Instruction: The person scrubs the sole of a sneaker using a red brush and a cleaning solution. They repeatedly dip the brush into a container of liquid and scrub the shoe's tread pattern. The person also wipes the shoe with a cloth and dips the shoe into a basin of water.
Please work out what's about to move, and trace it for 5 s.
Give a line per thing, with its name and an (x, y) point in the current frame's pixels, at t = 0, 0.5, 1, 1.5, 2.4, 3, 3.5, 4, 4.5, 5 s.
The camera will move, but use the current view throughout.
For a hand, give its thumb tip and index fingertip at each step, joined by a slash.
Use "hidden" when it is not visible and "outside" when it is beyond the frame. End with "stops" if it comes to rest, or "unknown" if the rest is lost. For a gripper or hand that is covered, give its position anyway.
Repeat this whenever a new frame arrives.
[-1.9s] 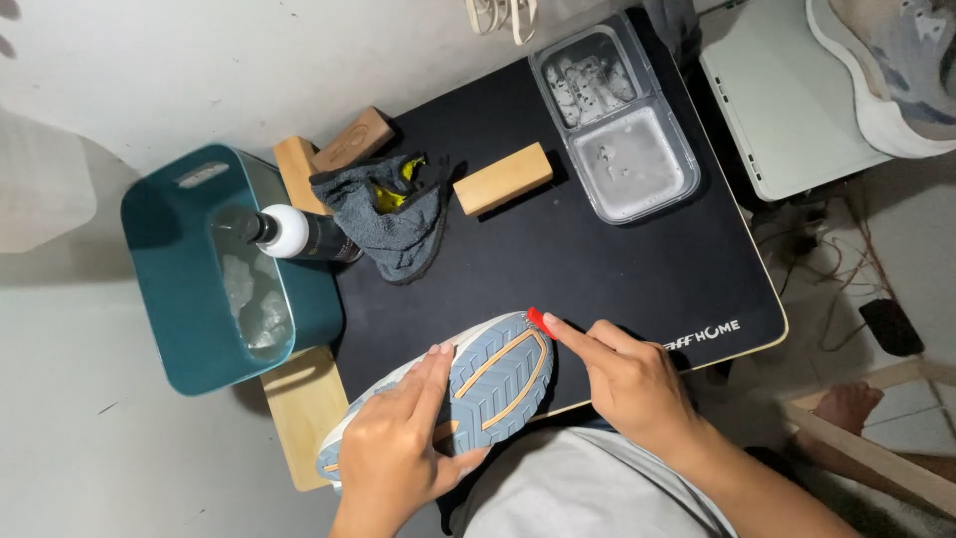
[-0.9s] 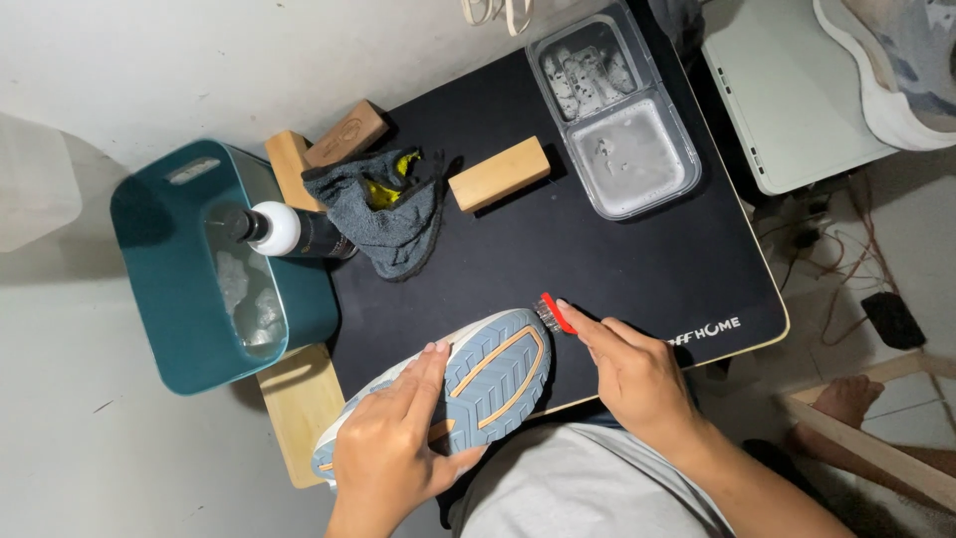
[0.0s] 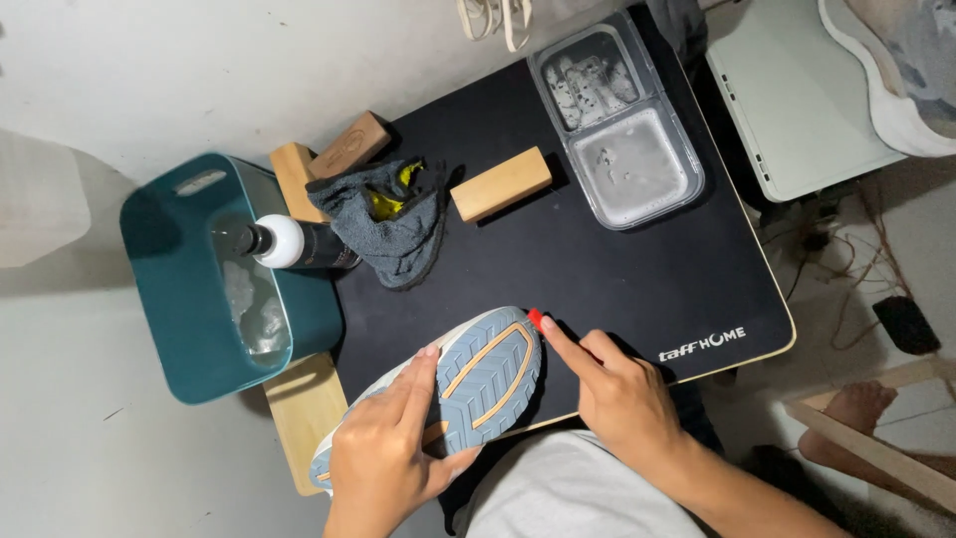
red toothbrush: (539, 321) (521, 309) (546, 338) (541, 326) (521, 311) (534, 325) (522, 303) (550, 342) (524, 320) (506, 311)
right hand: (602, 368)/(548, 325) (587, 355)/(530, 312) (612, 391)/(557, 340) (611, 372)/(553, 329) (593, 354)/(532, 313) (602, 374)/(544, 327) (586, 345)/(531, 303) (618, 384)/(558, 336) (593, 366)/(535, 321) (578, 349)/(516, 313)

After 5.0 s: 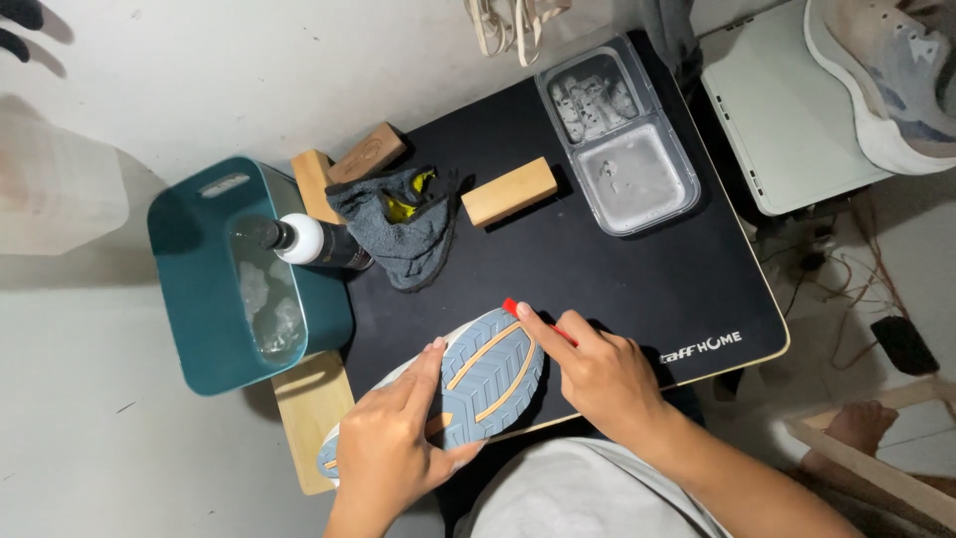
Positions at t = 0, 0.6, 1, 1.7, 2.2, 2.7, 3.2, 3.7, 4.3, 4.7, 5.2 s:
red toothbrush: (514, 309) (530, 319) (506, 315) (526, 318) (502, 304) (530, 314) (537, 313) (529, 307) (539, 320) (533, 321) (547, 335)
right hand: (582, 347)/(523, 310) (595, 359)/(538, 318) (569, 344)/(513, 311) (595, 350)/(536, 315) (568, 335)/(511, 303) (594, 357)/(538, 312) (596, 358)/(543, 311) (591, 348)/(539, 308) (613, 356)/(549, 319) (607, 353)/(543, 318) (616, 379)/(558, 336)

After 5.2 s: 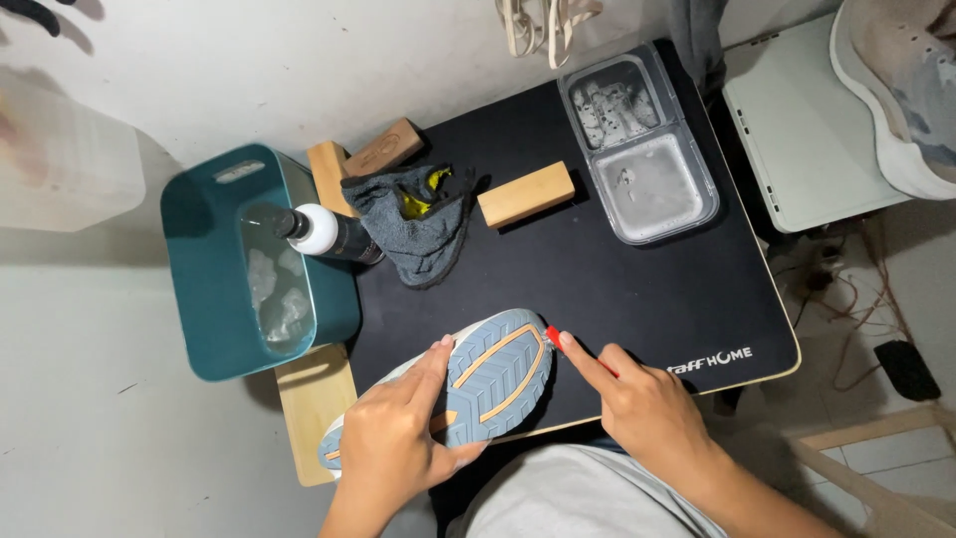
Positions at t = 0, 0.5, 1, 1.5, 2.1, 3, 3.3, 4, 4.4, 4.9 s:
red toothbrush: (556, 338) (556, 338) (551, 323) (546, 317) (563, 356) (538, 308) (551, 320) (564, 330) (566, 339) (554, 327)
right hand: (623, 386)/(567, 339) (622, 393)/(568, 339) (613, 373)/(561, 322) (599, 368)/(555, 315) (619, 416)/(575, 355) (604, 343)/(550, 307) (620, 358)/(559, 317) (631, 369)/(567, 325) (631, 387)/(573, 334) (620, 377)/(565, 327)

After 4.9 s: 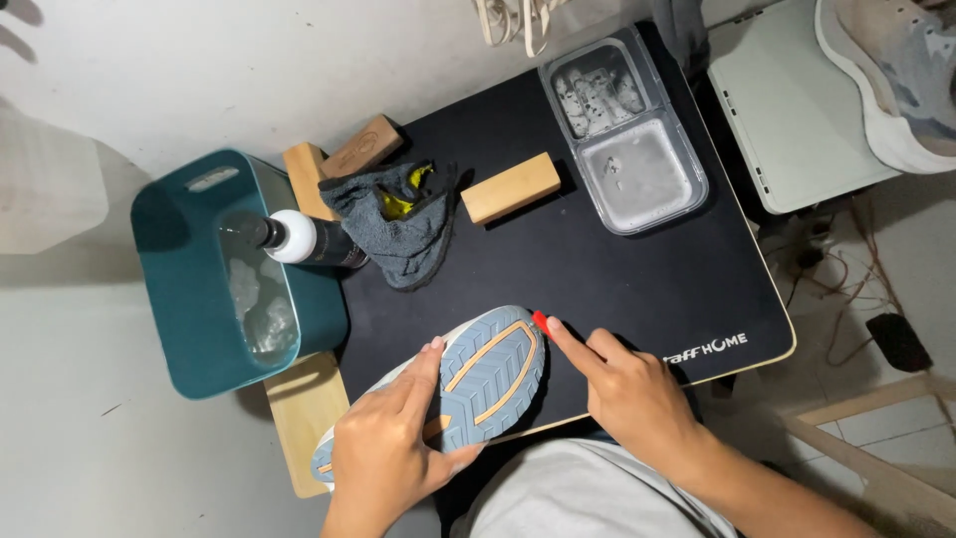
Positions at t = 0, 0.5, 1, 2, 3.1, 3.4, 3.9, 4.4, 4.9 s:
red toothbrush: (544, 324) (520, 303) (527, 305) (503, 324) (476, 348) (480, 347) (475, 357) (474, 350) (481, 341)
right hand: (613, 371)/(555, 324) (583, 343)/(528, 301) (592, 354)/(537, 306) (577, 347)/(507, 318) (513, 324)/(483, 333) (520, 332)/(483, 332) (518, 343)/(476, 341) (509, 333)/(475, 333) (527, 315)/(480, 326)

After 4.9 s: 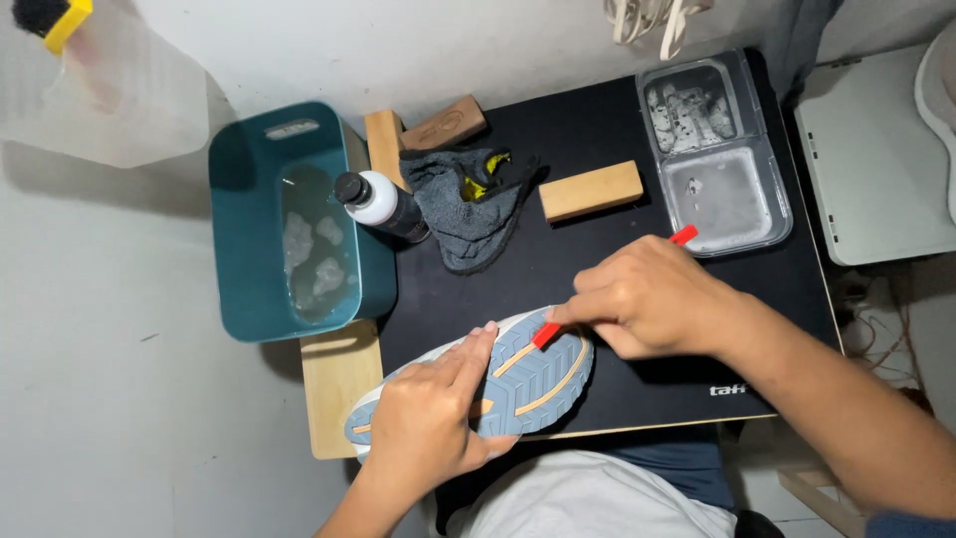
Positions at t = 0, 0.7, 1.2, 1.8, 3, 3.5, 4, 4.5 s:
red toothbrush: (548, 332) (551, 303) (524, 324) (561, 340) (512, 349) (499, 344) (530, 356) (498, 344)
left hand: (510, 439)/(489, 328) (508, 441)/(488, 331) (504, 440)/(486, 333) (506, 437)/(485, 330) (501, 436)/(470, 354) stops
right hand: (599, 314)/(551, 317) (580, 314)/(554, 292) (582, 360)/(535, 316) (626, 384)/(574, 332) (589, 397)/(523, 349) (565, 386)/(510, 341) (596, 408)/(541, 353) (558, 390)/(509, 340)

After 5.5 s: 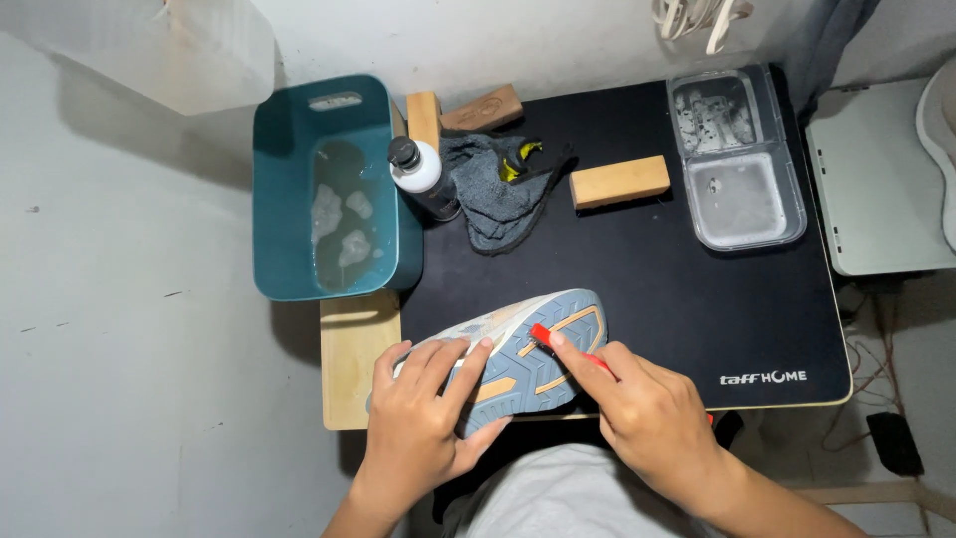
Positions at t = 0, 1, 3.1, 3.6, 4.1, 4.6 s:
sneaker with blue and orange sole: (496, 363) (492, 354) (489, 370) (489, 358) (504, 357) (517, 345)
red toothbrush: (545, 336) (534, 324) (580, 354) (577, 342) (590, 340) (610, 341)
left hand: (511, 414)/(484, 344) (511, 399)/(477, 338) (409, 516)/(427, 537) unknown
right hand: (623, 391)/(557, 337) (600, 381)/(544, 325) (572, 391)/(589, 352) (570, 378)/(589, 339) (583, 379)/(606, 337) (647, 379)/(626, 337)

